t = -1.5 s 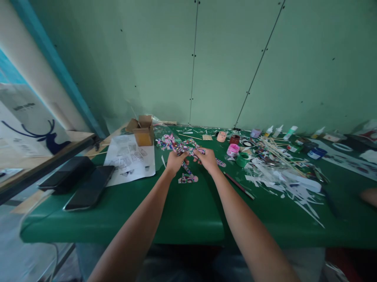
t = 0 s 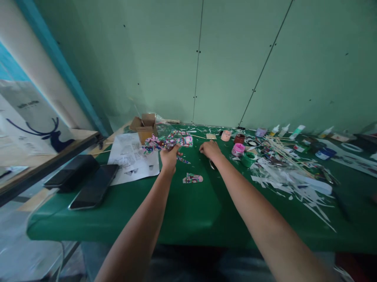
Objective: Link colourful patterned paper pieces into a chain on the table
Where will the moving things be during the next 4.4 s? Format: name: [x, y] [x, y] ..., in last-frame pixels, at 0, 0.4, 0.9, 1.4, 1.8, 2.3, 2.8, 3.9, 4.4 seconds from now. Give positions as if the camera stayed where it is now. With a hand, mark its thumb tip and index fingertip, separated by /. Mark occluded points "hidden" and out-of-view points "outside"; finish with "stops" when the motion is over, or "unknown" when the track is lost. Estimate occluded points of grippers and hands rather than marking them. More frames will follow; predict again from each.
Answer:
colourful patterned linked paper figure: [168, 143] [169, 142] [170, 142] [181, 145] [186, 147] [189, 147] [190, 147] [192, 149] [192, 152]
left hand: [180, 144]/[179, 147] [180, 144]/[178, 147] [181, 144]/[180, 147] [190, 149]/[187, 154] [196, 155]/[193, 155] [200, 157]/[197, 157] [199, 157]/[197, 158] [201, 155]/[194, 161] [200, 154]/[196, 158]
right hand: [203, 151]/[200, 152] [203, 154]/[201, 155] [200, 158]/[198, 160] [206, 151]/[204, 152] [201, 154]/[200, 155] stops

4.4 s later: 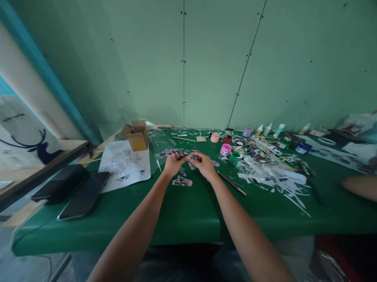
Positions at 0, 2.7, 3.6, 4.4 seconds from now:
colourful patterned linked paper figure: [181, 155] [168, 150] [171, 149] [177, 150]
left hand: [189, 157]/[186, 160] [180, 150]/[178, 155] [181, 152]/[180, 154] [182, 157]/[185, 146]
right hand: [190, 158]/[189, 156] [232, 209]/[239, 186] [207, 166]/[203, 169] [191, 154]/[193, 152]

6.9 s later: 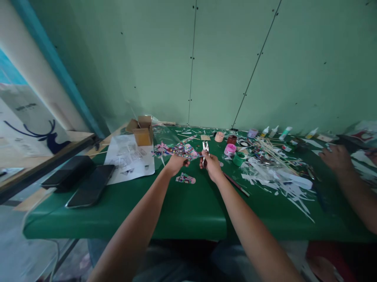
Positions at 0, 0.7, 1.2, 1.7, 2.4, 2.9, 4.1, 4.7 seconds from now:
colourful patterned linked paper figure: [177, 150] [191, 142] [177, 144] [176, 143] [176, 141] [182, 144] [173, 142] [172, 142]
small metal pliers: [205, 152] [208, 152] [207, 155] [201, 158] [200, 159] [207, 152] [199, 159] [200, 159]
left hand: [190, 157]/[188, 157] [190, 148]/[193, 151] [190, 149]/[185, 153] [188, 149]/[184, 153] [188, 150]/[184, 152] [194, 154]/[190, 156] [186, 147]/[180, 152] [188, 150]/[182, 153]
right hand: [201, 152]/[200, 157] [201, 152]/[202, 154] [201, 155]/[203, 160] [198, 161]/[200, 165] [199, 161]/[201, 165] [201, 154]/[203, 159] [198, 162]/[201, 166] [199, 162]/[201, 165]

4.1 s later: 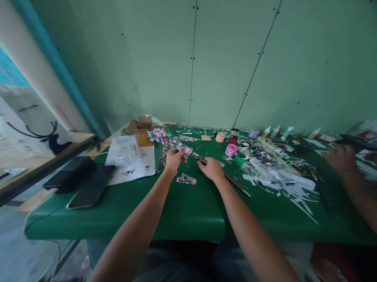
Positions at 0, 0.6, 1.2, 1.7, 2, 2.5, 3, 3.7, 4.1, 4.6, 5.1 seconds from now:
left hand: [187, 148]/[180, 152] [188, 150]/[183, 153] [190, 150]/[185, 153] [191, 151]/[184, 154] [192, 151]/[185, 154] [192, 151]/[185, 154] [192, 151]/[186, 154] [193, 152]/[185, 154] [192, 151]/[186, 154] [194, 153]/[189, 158] [192, 150]/[189, 155]

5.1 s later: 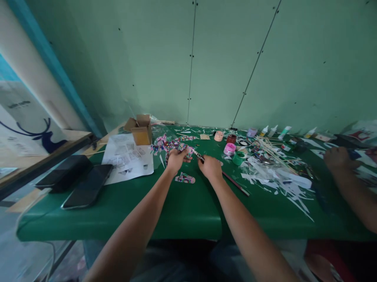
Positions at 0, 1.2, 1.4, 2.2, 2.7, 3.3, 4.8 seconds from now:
small metal pliers: [200, 157] [199, 158] [199, 158] [199, 159] [199, 160] [200, 158] [206, 151]
right hand: [200, 159]/[202, 162] [199, 161]/[201, 166] [199, 162]/[202, 166] [198, 163]/[201, 168] [198, 164]/[201, 168] [200, 161]/[202, 165] [197, 155]/[197, 154]

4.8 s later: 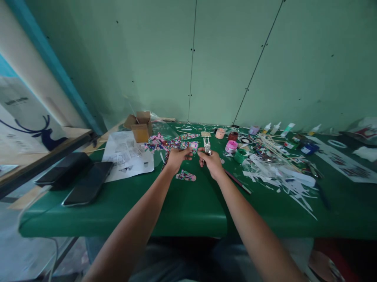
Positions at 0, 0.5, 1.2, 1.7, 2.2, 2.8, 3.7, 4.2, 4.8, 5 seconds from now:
colourful patterned linked paper figure: [171, 145] [174, 144] [175, 144] [177, 145] [176, 145] [176, 144] [178, 145] [178, 144] [168, 144] [165, 144]
small metal pliers: [207, 149] [207, 149] [206, 149] [213, 147] [211, 147] [209, 147] [209, 148] [210, 147] [199, 159] [199, 160]
left hand: [194, 148]/[191, 151] [196, 149]/[193, 152] [195, 149]/[193, 154] [197, 151]/[193, 156] [196, 152]/[192, 157] [196, 152]/[192, 157] [196, 152]/[191, 159] [197, 153]/[192, 160] [186, 143]/[183, 148] [185, 143]/[182, 146]
right hand: [198, 152]/[198, 151] [198, 153]/[200, 157] [197, 155]/[198, 156] [203, 149]/[203, 149] [202, 151]/[202, 152] [200, 153]/[201, 150] [200, 153]/[201, 153] [200, 153]/[201, 154] [201, 161]/[201, 159] [200, 164]/[201, 160]

